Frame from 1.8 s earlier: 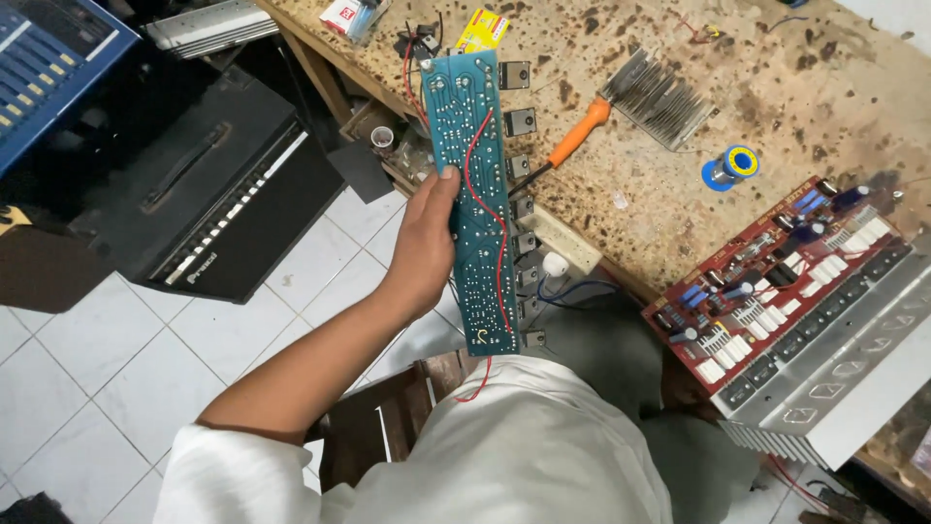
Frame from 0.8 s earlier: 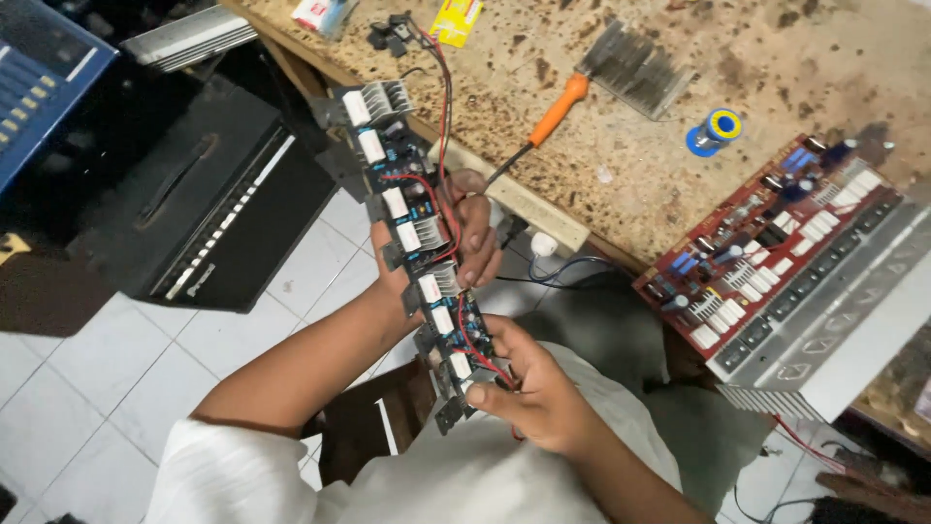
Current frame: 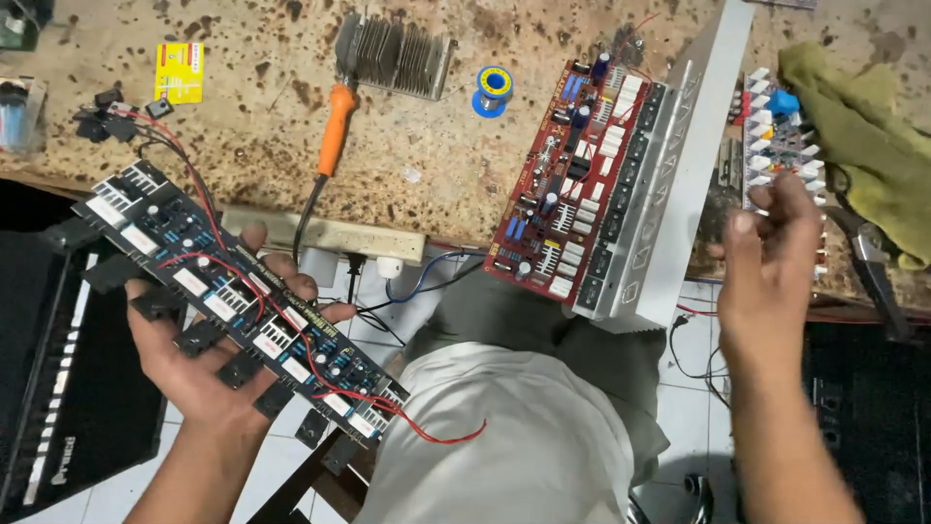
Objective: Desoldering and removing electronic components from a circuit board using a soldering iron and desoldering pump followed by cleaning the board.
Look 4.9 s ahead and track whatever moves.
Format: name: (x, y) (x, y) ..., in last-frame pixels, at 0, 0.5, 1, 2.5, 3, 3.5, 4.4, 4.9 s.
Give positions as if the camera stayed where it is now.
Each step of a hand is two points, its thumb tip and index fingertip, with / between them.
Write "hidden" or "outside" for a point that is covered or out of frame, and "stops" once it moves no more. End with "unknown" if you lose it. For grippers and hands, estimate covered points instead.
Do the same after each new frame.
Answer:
long teal circuit board with red wires: (236, 298) (199, 283) (220, 274) hidden hidden (256, 241) (353, 283) (356, 279)
red amplifier board with aluminium heatsink: (623, 182) (621, 186) (627, 196) outside outside outside stops
left hand: (135, 284)/(262, 235) (109, 272)/(226, 226) (141, 240)/(242, 219) unknown
right hand: (734, 221)/(773, 183) (661, 145)/(686, 135) (670, 141)/(698, 125) outside outside outside (682, 267)/(678, 261) (702, 282)/(714, 280)

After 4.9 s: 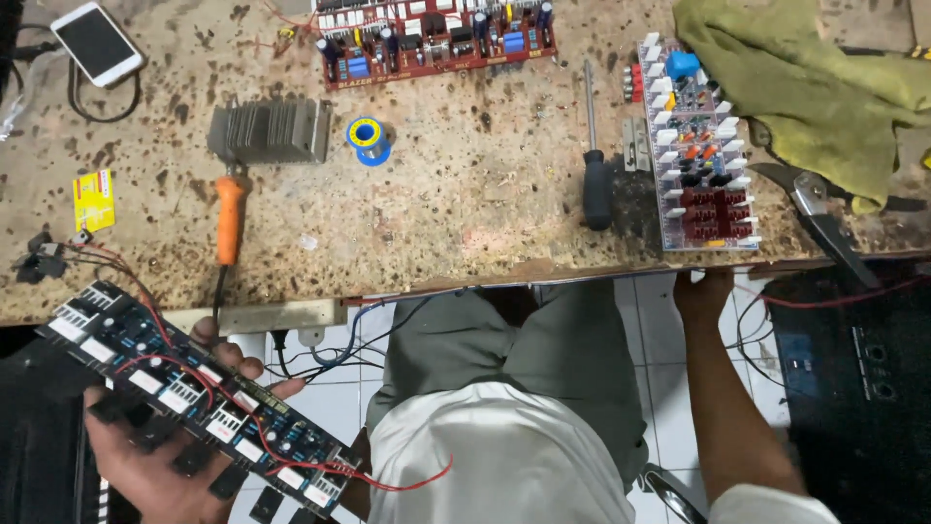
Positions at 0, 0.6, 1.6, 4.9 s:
long teal circuit board with red wires: (201, 400) (292, 293) (486, 247) (425, 233)
left hand: (91, 395)/(203, 343) (177, 289)/(331, 259) (481, 319)/(445, 191) (469, 321)/(471, 297)
right hand: (678, 266)/(694, 259) (551, 361)/(550, 331) (490, 351)/(480, 327) (649, 106)/(640, 81)

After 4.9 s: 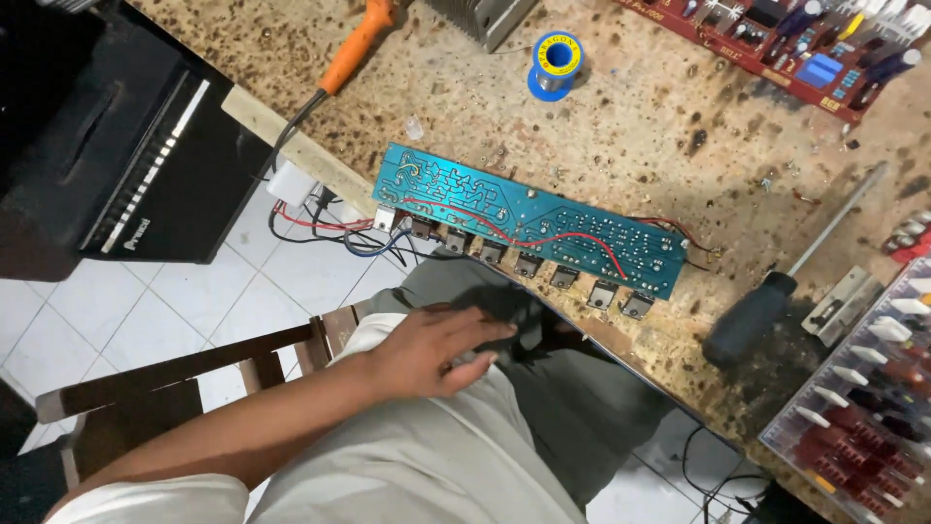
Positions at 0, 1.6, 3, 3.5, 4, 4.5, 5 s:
orange-handled soldering iron: (361, 38) (361, 38) (365, 15) (224, 176) (542, 456) (605, 464) (613, 457)
blue and yellow desoldering pump: hidden (401, 453) (338, 60) (77, 188) (404, 382) (601, 253) (619, 250)
left hand: (493, 354)/(513, 333) (391, 439)/(386, 441) (340, 75)/(320, 57) (345, 147)/(325, 149) (438, 438)/(454, 405) (576, 266)/(622, 219) (590, 262)/(629, 227)
right hand: (878, 273)/(899, 237) outside/(543, 470) (512, 458)/(496, 419) (402, 439)/(402, 418) (511, 451)/(522, 437) (593, 496)/(588, 469) (609, 487)/(598, 467)

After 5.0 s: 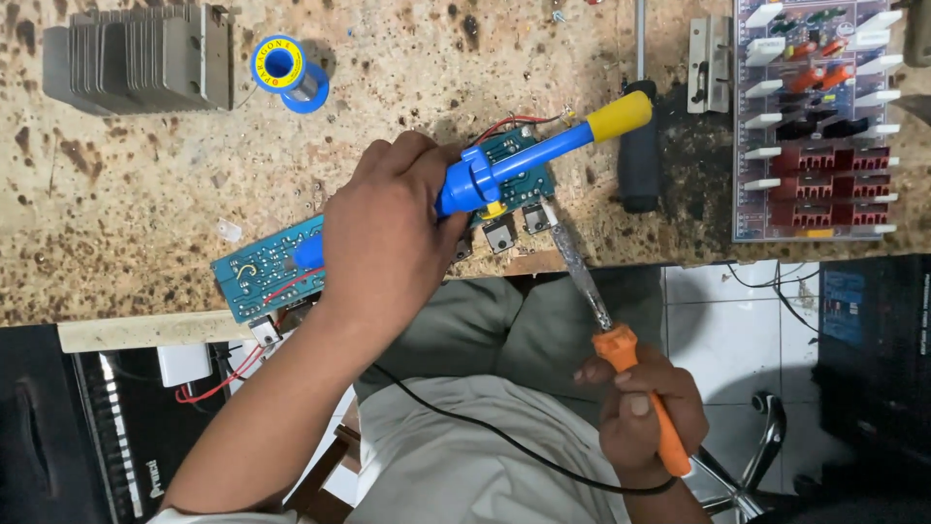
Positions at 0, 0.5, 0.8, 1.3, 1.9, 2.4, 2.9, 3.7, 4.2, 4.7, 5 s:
orange-handled soldering iron: (623, 361) (651, 347) (657, 345) (655, 340) (658, 342) (658, 343) (673, 397) (641, 451) (712, 407) (639, 354) (633, 345)
blue and yellow desoldering pump: (473, 180) (474, 180) (453, 172) (371, 63) (394, 55) (427, 58) (358, 85) (512, 479) (518, 434) (419, 287) (431, 275)
left hand: (460, 211)/(461, 154) (459, 215)/(460, 153) (468, 208)/(438, 162) (274, 62)/(406, 51) (300, 58)/(420, 22) (343, 101)/outside (259, 108)/(424, 92) (471, 472)/(490, 451) (497, 454)/(516, 414) (461, 269)/(458, 220) (467, 262)/(465, 215)
right hand: (640, 389)/(622, 377) (675, 374)/(657, 368) (683, 371)/(660, 363) (681, 366)/(658, 358) (686, 367)/(663, 360) (683, 370)/(662, 365) (692, 433)/(673, 417) (644, 506)/(645, 496) (729, 445)/(702, 383) (657, 393)/(640, 365) (651, 382)/(634, 358)

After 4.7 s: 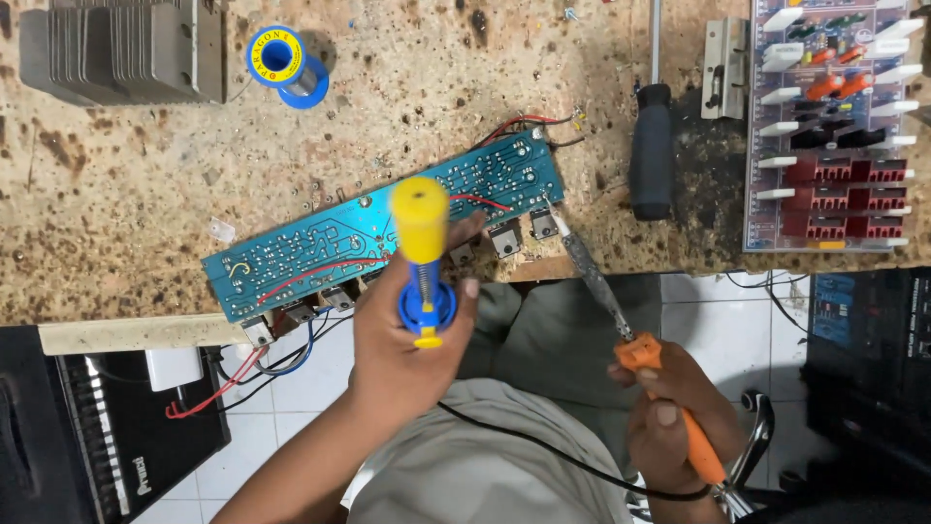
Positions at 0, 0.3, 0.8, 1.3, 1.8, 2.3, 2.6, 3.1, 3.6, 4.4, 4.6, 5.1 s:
orange-handled soldering iron: (647, 367) (642, 357) (649, 358) (647, 359) (647, 359) (648, 359) (643, 374) (693, 413) (637, 446) (639, 383) (628, 369) (626, 366)
blue and yellow desoldering pump: (426, 298) (438, 285) (432, 278) (286, 208) (366, 108) (405, 102) (423, 109) (346, 351) (488, 470) (465, 402) (434, 369) (429, 313)
left hand: (470, 280)/(468, 228) (475, 272)/(474, 222) (473, 270)/(471, 223) (274, 288)/(292, 138) (287, 187)/(370, 47) (375, 195)/(419, 49) (400, 160)/(433, 60) (421, 406)/(391, 356) (463, 484)/(473, 450) (466, 425)/(480, 391) (473, 362)/(470, 333) (465, 292)/(456, 240)
right hand: (666, 406)/(647, 377) (660, 396)/(641, 369) (670, 399)/(644, 368) (668, 390)/(633, 371) (665, 392)/(630, 373) (665, 396)/(628, 373) (655, 403)/(616, 380) (713, 468)/(688, 423) (669, 518)/(628, 494) (671, 431)/(653, 379) (648, 413)/(633, 371) (647, 408)/(630, 367)

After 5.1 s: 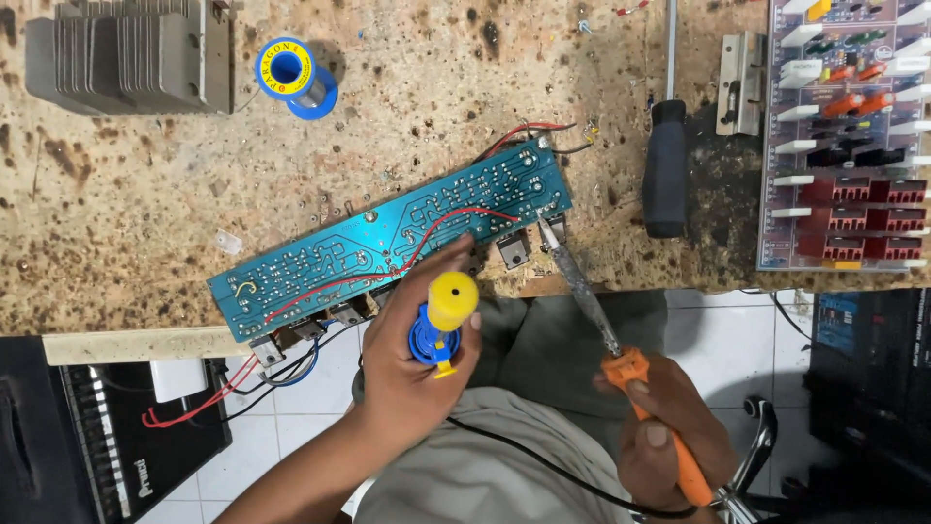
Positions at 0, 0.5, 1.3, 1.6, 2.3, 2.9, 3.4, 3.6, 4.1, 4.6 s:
orange-handled soldering iron: (634, 384) (639, 373) (646, 371) (648, 370) (641, 380) (805, 443) (659, 395) (646, 382) (667, 399) (649, 384)
blue and yellow desoldering pump: (436, 332) (436, 321) (266, 249) (318, 205) (359, 214) (501, 458) (422, 370) (423, 363) (421, 354) (419, 357)
left hand: (472, 310)/(464, 258) (470, 306)/(463, 266) (193, 362)/(266, 200) (268, 301)/(319, 153) (367, 272)/(382, 160) (501, 487)/(503, 449) (462, 379)/(430, 380) (462, 371)/(432, 372) (463, 362)/(437, 355) (463, 366)/(436, 352)
right hand: (656, 428)/(638, 385) (666, 418)/(645, 375) (669, 409)/(643, 371) (671, 411)/(643, 374) (667, 422)/(630, 380) outside/(807, 460) (685, 438)/(646, 407) (664, 423)/(632, 398) (657, 445)/(644, 406) (671, 419)/(640, 397)

